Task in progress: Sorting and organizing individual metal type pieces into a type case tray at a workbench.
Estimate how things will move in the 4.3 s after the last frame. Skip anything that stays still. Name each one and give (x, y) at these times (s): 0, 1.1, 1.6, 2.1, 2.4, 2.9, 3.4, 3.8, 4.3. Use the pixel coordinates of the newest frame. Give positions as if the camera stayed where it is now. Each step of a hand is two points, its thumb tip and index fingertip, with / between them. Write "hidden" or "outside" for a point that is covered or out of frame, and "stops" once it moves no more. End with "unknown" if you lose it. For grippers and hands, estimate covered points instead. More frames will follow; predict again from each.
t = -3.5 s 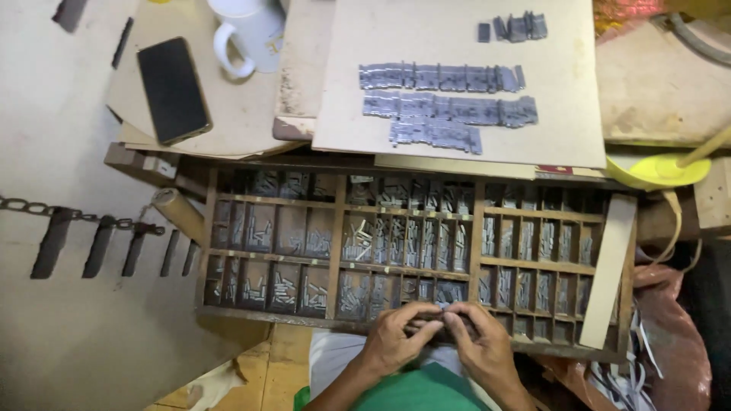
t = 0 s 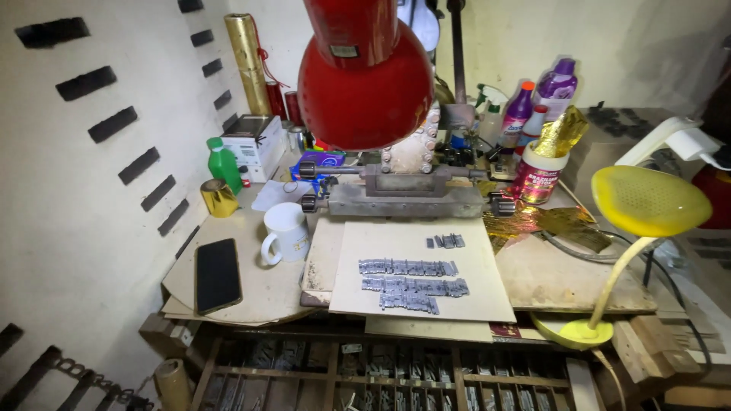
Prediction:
cluster of dark metal spacer blocks: (450, 241) (450, 241) (450, 241) (450, 241) (450, 241) (444, 247) (436, 246) (429, 246) hidden

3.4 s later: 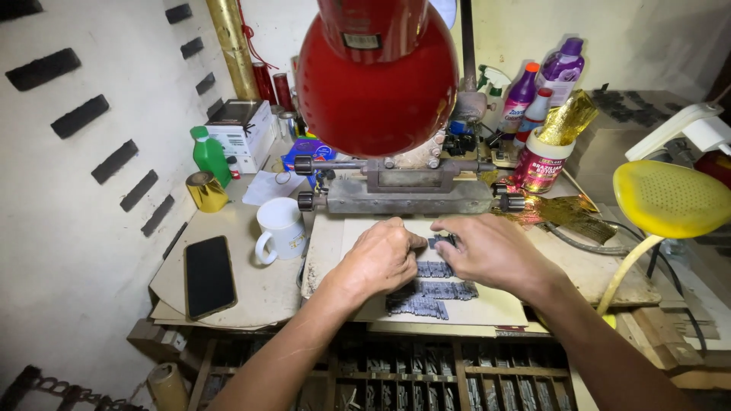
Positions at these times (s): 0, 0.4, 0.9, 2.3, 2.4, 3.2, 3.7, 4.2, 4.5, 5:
cluster of dark metal spacer blocks: (441, 242) (432, 241) hidden (444, 246) (444, 246) (454, 245) (483, 234) (497, 257) (494, 272) (494, 272)
left hand: (405, 256)/(423, 251) (406, 255)/(424, 254) (406, 252)/(422, 254) (399, 246)/(402, 263) (398, 257)/(401, 263) (448, 252)/(444, 240) (439, 251)/(435, 244) (495, 275)/(479, 266) (475, 268)/(474, 255) (359, 352)/(352, 315)
right hand: (445, 249)/(436, 232) (436, 252)/(438, 247) (440, 256)/(446, 257) (422, 408)/(420, 392) (459, 390)/(455, 376) (461, 245)/(441, 226) (481, 240)/(474, 221) (516, 264)/(504, 242) (525, 271)/(513, 250) (502, 288)/(492, 250)

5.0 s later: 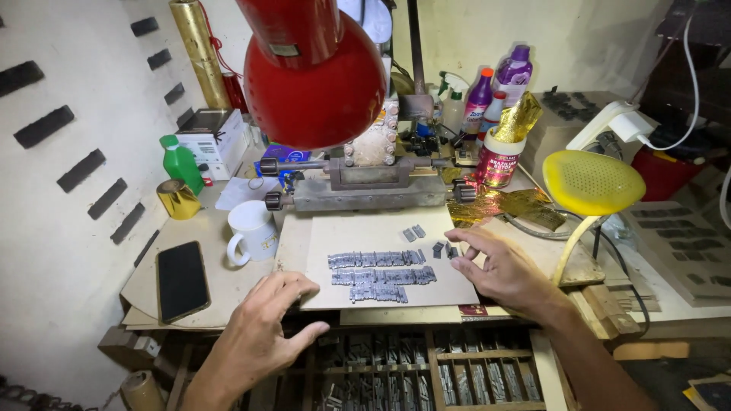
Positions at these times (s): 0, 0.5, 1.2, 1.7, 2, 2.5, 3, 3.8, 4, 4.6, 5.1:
cluster of dark metal spacer blocks: (444, 250) (445, 249) (443, 249) (445, 246) (438, 246) (432, 241) stops
long row of metal type: (384, 276) (384, 276) (384, 276) (384, 276) (384, 276) (384, 276) (384, 276) (384, 276) (384, 276) (384, 276) (332, 289)
left hand: (324, 328)/(317, 295) (323, 322)/(316, 291) (319, 317)/(313, 287) (313, 314)/(313, 287) (324, 322)/(314, 286) (323, 314)/(314, 286) (315, 305)/(315, 294) (312, 314)/(319, 299) (307, 308)/(325, 298) (279, 325)/(287, 300) (279, 312)/(286, 288)
right hand: (454, 265)/(446, 233) (451, 259)/(435, 234) (445, 262)/(438, 247) (460, 248)/(450, 236) (446, 260)/(435, 247) (457, 249)/(448, 246) outside outside (497, 360)/(500, 338) (440, 323)/(439, 314) (396, 293)/(395, 270)

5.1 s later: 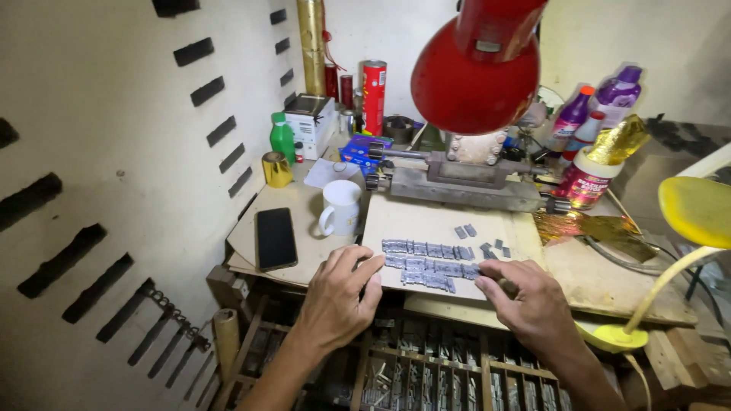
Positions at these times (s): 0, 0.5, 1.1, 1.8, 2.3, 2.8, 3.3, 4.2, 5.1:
small bunch of metal type: (465, 231) (465, 231) (465, 231) (465, 231) (465, 231) (465, 231) (467, 233) (494, 267) outside
short row of metal type: (427, 281) (427, 281) (427, 281) (424, 283) (413, 283) (404, 283) (410, 281) stops
left hand: (377, 278)/(383, 260) (362, 269)/(371, 260) (367, 259)/(379, 243) (398, 293)/(387, 275) (399, 299)/(389, 276) (387, 292)/(383, 273) (385, 296)/(373, 266) (403, 403)/(403, 368) outside
right hand: (479, 287)/(479, 266) (485, 273)/(478, 258) (471, 262)/(464, 248) (453, 308)/(456, 289) (437, 304)/(433, 283) (425, 301)/(424, 284) (459, 233)/(469, 235) (484, 287)/(500, 290) outside

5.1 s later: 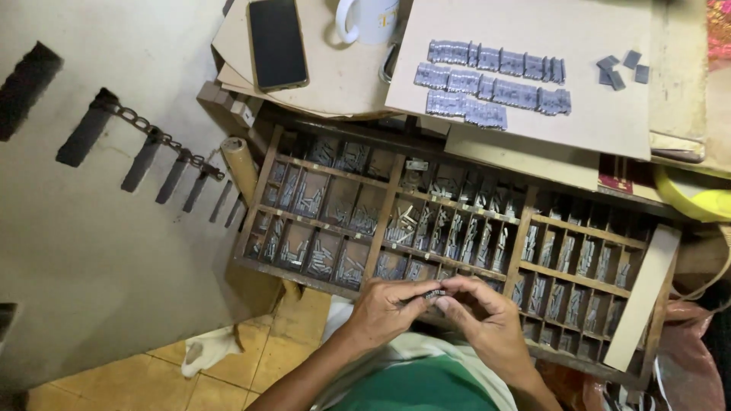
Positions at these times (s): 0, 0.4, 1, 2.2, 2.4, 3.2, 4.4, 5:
small bunch of metal type: (434, 295) (424, 294) (415, 290) hidden hidden (310, 222) (328, 235) (304, 243)
left hand: (434, 300)/(439, 282) (424, 301)/(431, 280) (418, 299)/(423, 278) (213, 222)/(222, 220) (223, 225)/(225, 225) (312, 232)/(319, 215) (333, 241)/(340, 229) (312, 250)/(319, 237)
right hand: (441, 305)/(438, 283) (432, 303)/(429, 287) (426, 299)/(424, 287) (370, 137)/(363, 136) (351, 139)/(346, 153) (339, 182)/(331, 169) (351, 225)/(346, 224) (345, 135)/(345, 136)

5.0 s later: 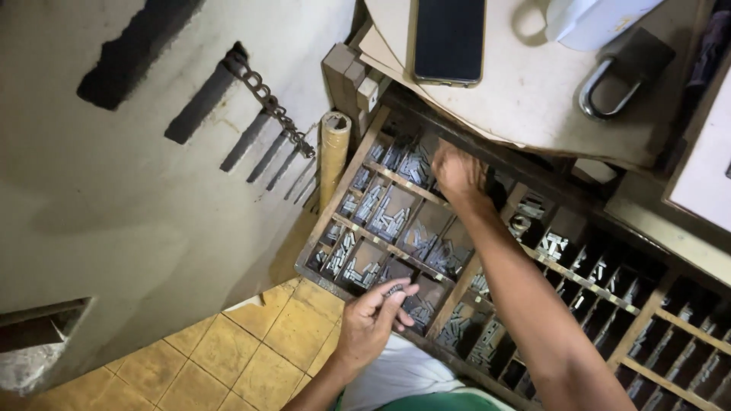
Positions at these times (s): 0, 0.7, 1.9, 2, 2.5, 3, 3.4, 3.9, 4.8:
small bunch of metal type: (395, 290) (421, 300) (401, 292) (401, 301) (389, 328) (394, 312) (413, 304) (431, 315) (409, 301)
left hand: (400, 298)/(408, 281) (418, 305)/(427, 286) (410, 300)/(416, 284) (409, 307)/(415, 293) (399, 333)/(408, 332) (399, 318)/(407, 304) (415, 313)/(423, 292) (429, 320)/(437, 298) (415, 310)/(421, 291)
right hand: (444, 152)/(443, 154) (441, 302)/(434, 286) (439, 225)/(438, 220) (423, 223)/(422, 213) (318, 265)/(309, 262) (357, 215)/(351, 204) (435, 274)/(423, 265) (439, 326)/(436, 305) (464, 209)/(455, 202)

